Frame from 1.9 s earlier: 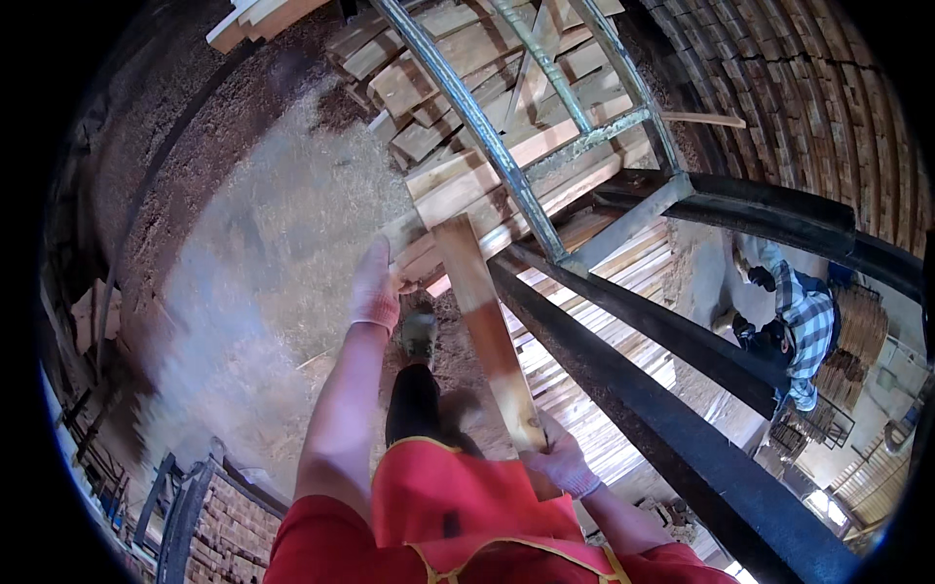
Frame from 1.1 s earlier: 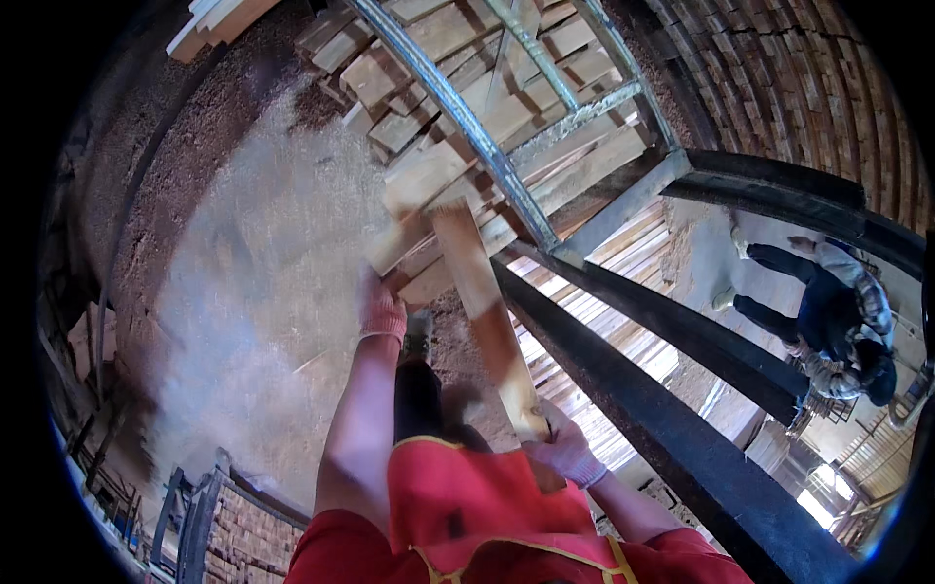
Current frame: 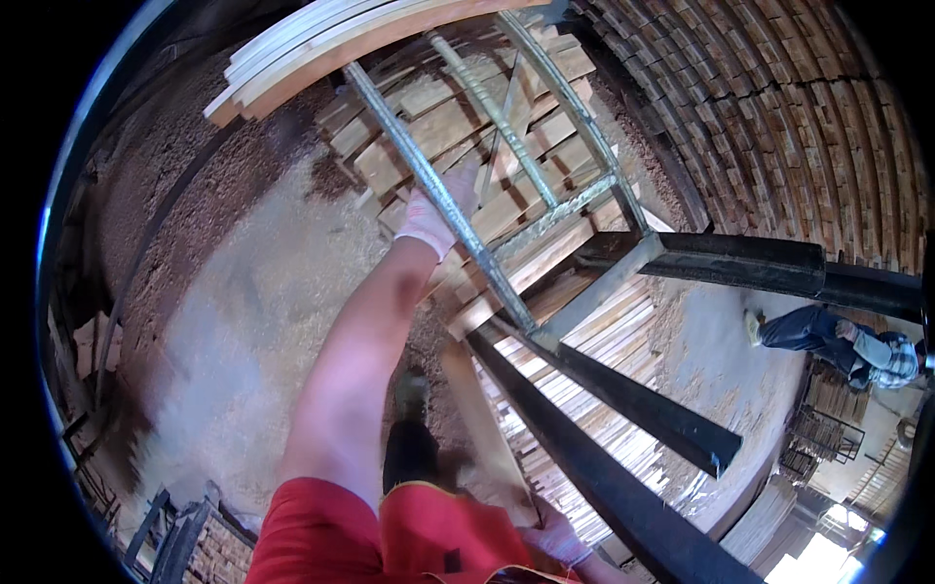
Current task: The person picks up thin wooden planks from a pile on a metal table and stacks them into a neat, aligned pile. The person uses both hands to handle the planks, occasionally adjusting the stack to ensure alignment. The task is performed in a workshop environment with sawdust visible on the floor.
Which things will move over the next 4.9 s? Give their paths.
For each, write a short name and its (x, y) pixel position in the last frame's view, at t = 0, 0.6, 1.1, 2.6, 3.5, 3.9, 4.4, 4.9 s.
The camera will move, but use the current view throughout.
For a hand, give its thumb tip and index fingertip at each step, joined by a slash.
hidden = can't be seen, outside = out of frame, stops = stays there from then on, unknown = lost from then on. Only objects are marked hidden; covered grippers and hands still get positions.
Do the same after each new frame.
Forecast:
wooden plank with dark knot: (486, 431) (488, 435) (476, 465) (230, 449) hidden hidden hidden hidden
tan wooden board: (507, 128) (509, 229) (509, 202) hidden hidden hidden hidden hidden
left hand: (473, 201)/(464, 173) (434, 256)/(432, 235) (435, 281)/(438, 243) (290, 551)/(270, 521) (68, 403)/(61, 384) unknown
right hand: (514, 532)/(522, 496) (509, 539)/(523, 504) (512, 549)/(521, 516) (322, 545)/(282, 455) unknown

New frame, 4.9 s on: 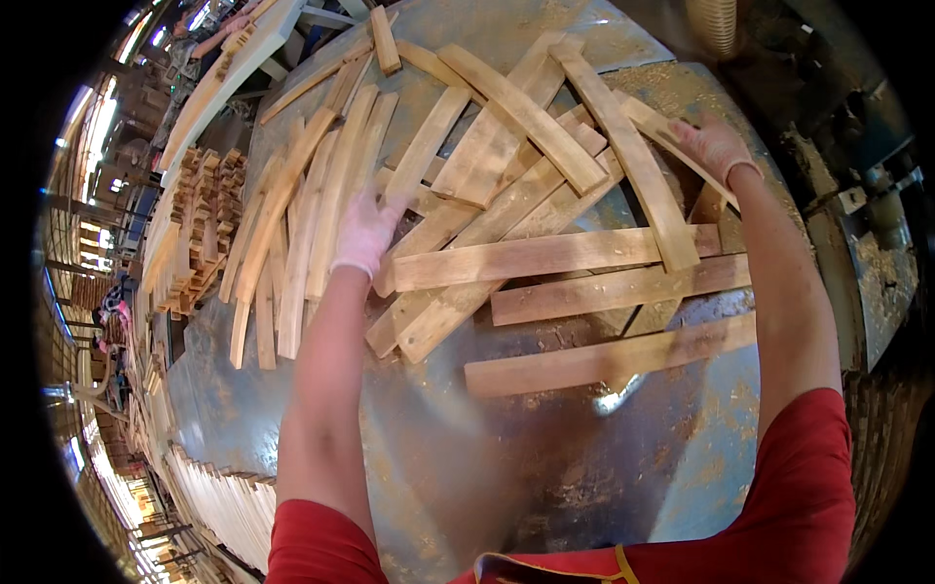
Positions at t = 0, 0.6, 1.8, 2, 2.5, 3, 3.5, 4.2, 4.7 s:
pale wooden slat: (424, 149) (473, 371) (326, 574) (303, 557) hidden hidden hidden hidden hidden
light wooden slat: (522, 117) (457, 219) (395, 489) (414, 450) (440, 375) (413, 473) (415, 552) outside hidden
curved wooden slat: (614, 358) (614, 358) (614, 358) (614, 358) (614, 358) (614, 358) (714, 402) (384, 536) hidden
curved wooden slat: (621, 289) (621, 289) (621, 289) (621, 289) (621, 289) (621, 289) (621, 289) (621, 289) (675, 395)
thin bowed wooden slat: (675, 146) (692, 210) stops
left hand: (407, 199)/(378, 189) (527, 410)/(456, 378) (340, 581)/(318, 565) (341, 564)/(307, 551) outside/(439, 560) outside/(438, 578) (456, 565)/(417, 537) outside/(383, 576) outside/(398, 577)
right hand: (669, 124)/(695, 109) (557, 313)/(540, 253) (455, 575)/(437, 558) (488, 450)/(498, 407) (525, 396)/(537, 350) (466, 458)/(469, 440) (705, 402)/(724, 392) (403, 572)/(409, 553) (654, 411)/(667, 396)

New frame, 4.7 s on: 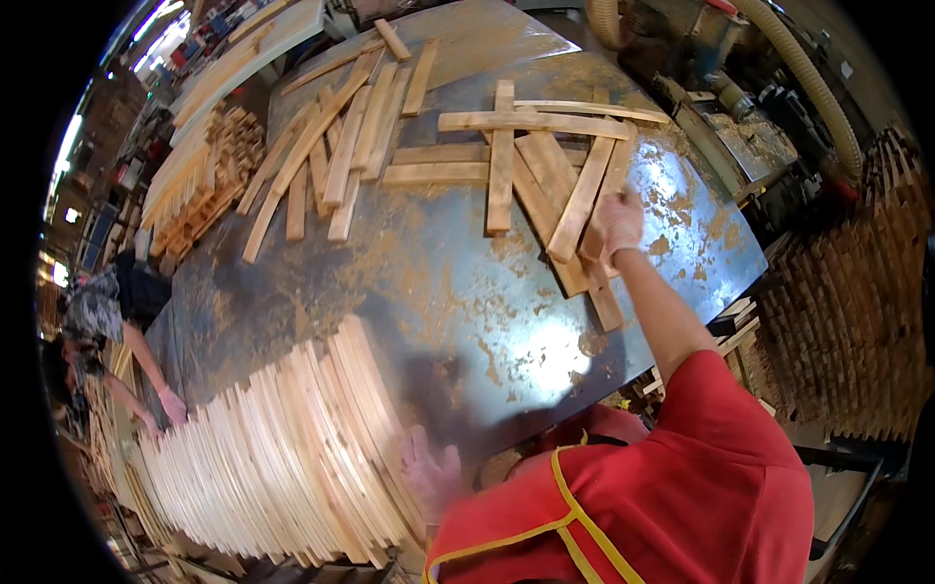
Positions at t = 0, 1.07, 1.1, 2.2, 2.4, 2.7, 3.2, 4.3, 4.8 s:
curved wooden slat: (611, 194) (509, 320) (486, 333) (392, 415) (392, 415) hidden hidden hidden hidden
curved wooden slat: (581, 197) (581, 197) (581, 197) (540, 152) (553, 172) (505, 298) (417, 419) (409, 407) hidden
long curved wooden slat: (533, 123) (533, 123) (533, 123) (533, 123) (529, 151) (477, 299) (397, 430) (394, 415) hidden
flat wooden slat: (501, 158) (501, 158) (501, 158) (501, 158) (501, 158) (501, 158) (501, 158) (467, 310) (416, 412)
tan wooden slat: (573, 197) (573, 197) (573, 197) (573, 197) (573, 197) (573, 197) (573, 197) (546, 224) (422, 414)
left hand: (449, 448)/(418, 428) (479, 418)/(458, 393) (483, 423)/(466, 400) (487, 399)/(458, 380) (488, 395)/(458, 376) (514, 392)/(480, 375) (495, 440)/(450, 419) (500, 391)/(482, 370) (490, 458)/(452, 441)
right hand: (601, 206)/(608, 203) (507, 371)/(494, 359) (492, 395)/(478, 382) (534, 157)/(542, 136) (546, 183)/(547, 159) (492, 316)/(485, 299) (436, 405)/(428, 383) (537, 242)/(539, 233) (445, 394)/(439, 370)

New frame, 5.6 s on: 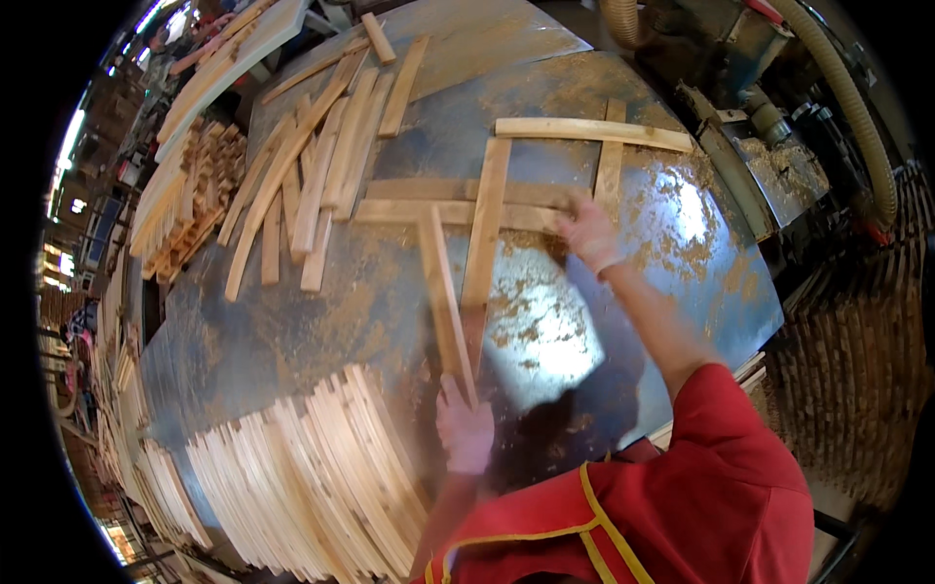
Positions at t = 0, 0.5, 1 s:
tan wooden slat: (446, 314) (461, 245) (460, 274)
thin bowed wooden slat: (595, 130) (592, 134) (620, 170)
dusty brown wooden slat: (609, 168) (609, 168) (627, 227)
left hand: (486, 406)/(440, 376) (486, 356)/(445, 312) (490, 365)/(450, 325)
right hand: (554, 227)/(558, 207) (599, 143)/(600, 129) (618, 204)/(633, 176)

